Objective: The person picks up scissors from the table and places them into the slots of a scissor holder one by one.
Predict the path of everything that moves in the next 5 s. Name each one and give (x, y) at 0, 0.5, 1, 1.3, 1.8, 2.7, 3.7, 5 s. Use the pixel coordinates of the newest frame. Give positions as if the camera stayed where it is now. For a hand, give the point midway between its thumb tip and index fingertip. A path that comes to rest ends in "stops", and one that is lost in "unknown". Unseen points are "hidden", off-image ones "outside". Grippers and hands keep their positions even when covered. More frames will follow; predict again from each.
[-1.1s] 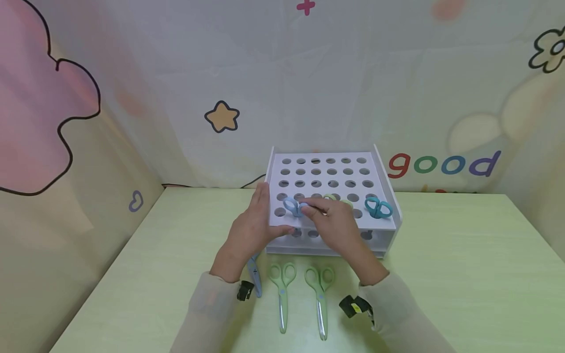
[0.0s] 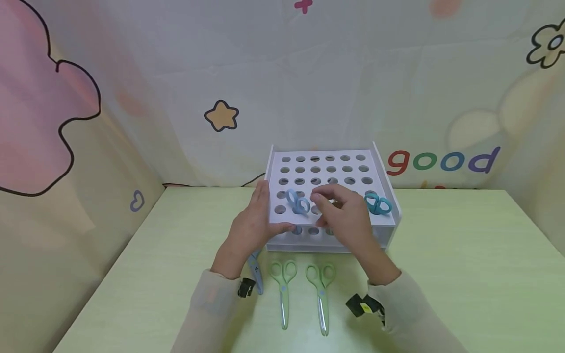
light green scissors: (321, 291) (321, 291) (321, 291) (321, 291) (321, 291) (324, 292) (328, 284) (335, 264)
right hand: (313, 195) (324, 212) (332, 239) (332, 244) (332, 254) (328, 270) (337, 268) (338, 242)

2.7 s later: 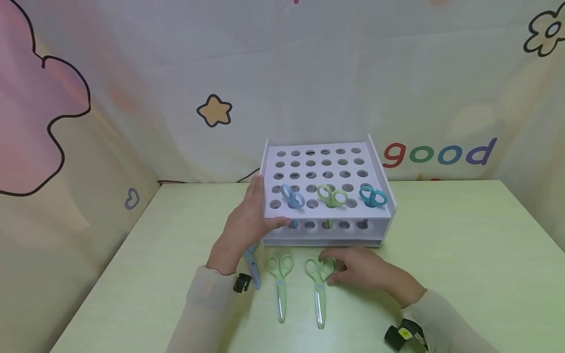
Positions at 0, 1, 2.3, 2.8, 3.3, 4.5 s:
light green scissors: (320, 286) (323, 279) (329, 259) (336, 250) (345, 241) (376, 197)
right hand: (324, 265) (333, 263) (333, 237) (339, 230) (349, 222) (393, 183)

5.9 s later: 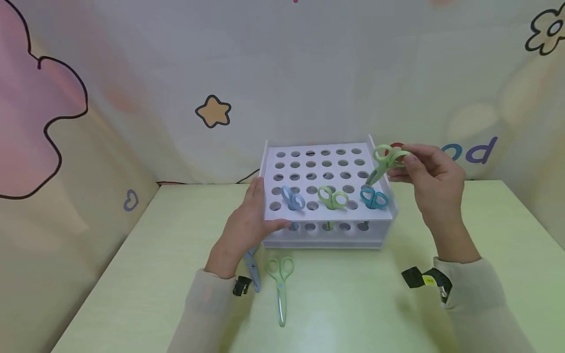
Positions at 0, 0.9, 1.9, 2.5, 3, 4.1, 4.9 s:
light green scissors: (382, 166) (371, 179) stops
right hand: (397, 154) (383, 168) (374, 176) (378, 176) (398, 165) (311, 227) (291, 250)

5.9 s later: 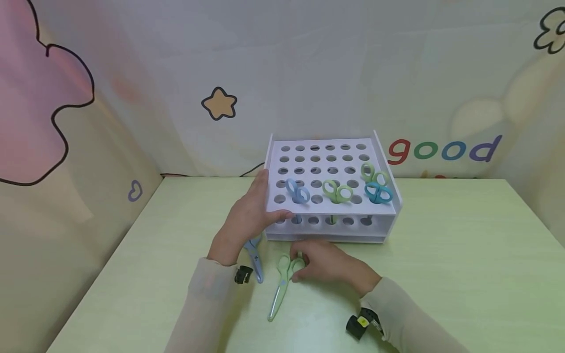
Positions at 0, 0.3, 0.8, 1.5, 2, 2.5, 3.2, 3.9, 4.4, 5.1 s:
light green scissors: (283, 281) (288, 282) (295, 272) (301, 262) (311, 237) (323, 215) (333, 195) (328, 183) (334, 174) (347, 174)
right hand: (294, 264) (301, 264) (299, 249) (302, 236) (315, 212) (333, 195) (352, 180) (344, 181) (349, 174) (363, 166)

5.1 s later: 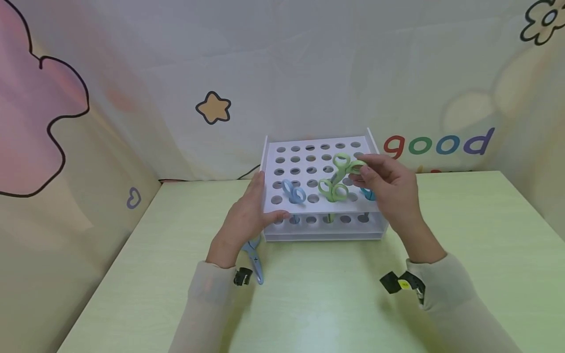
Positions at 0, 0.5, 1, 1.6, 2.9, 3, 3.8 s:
light green scissors: (341, 173) (339, 173) (333, 172) (330, 179) stops
right hand: (357, 164) (351, 167) (341, 165) (336, 172) (358, 160) (368, 158) (369, 185)

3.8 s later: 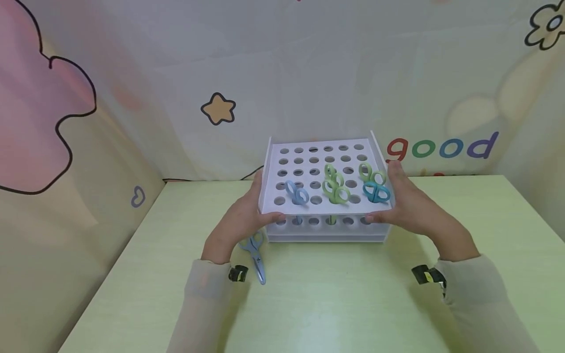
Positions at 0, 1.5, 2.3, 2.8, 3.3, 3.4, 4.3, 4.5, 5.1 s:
light blue scissors: (257, 258) (257, 258) (260, 249) (266, 243) (259, 233) (258, 230) (245, 191) (246, 183) (247, 173)
left hand: (282, 192) (250, 231) (253, 237) (255, 235) (252, 218) (251, 215) (236, 178) (238, 172) (236, 162)

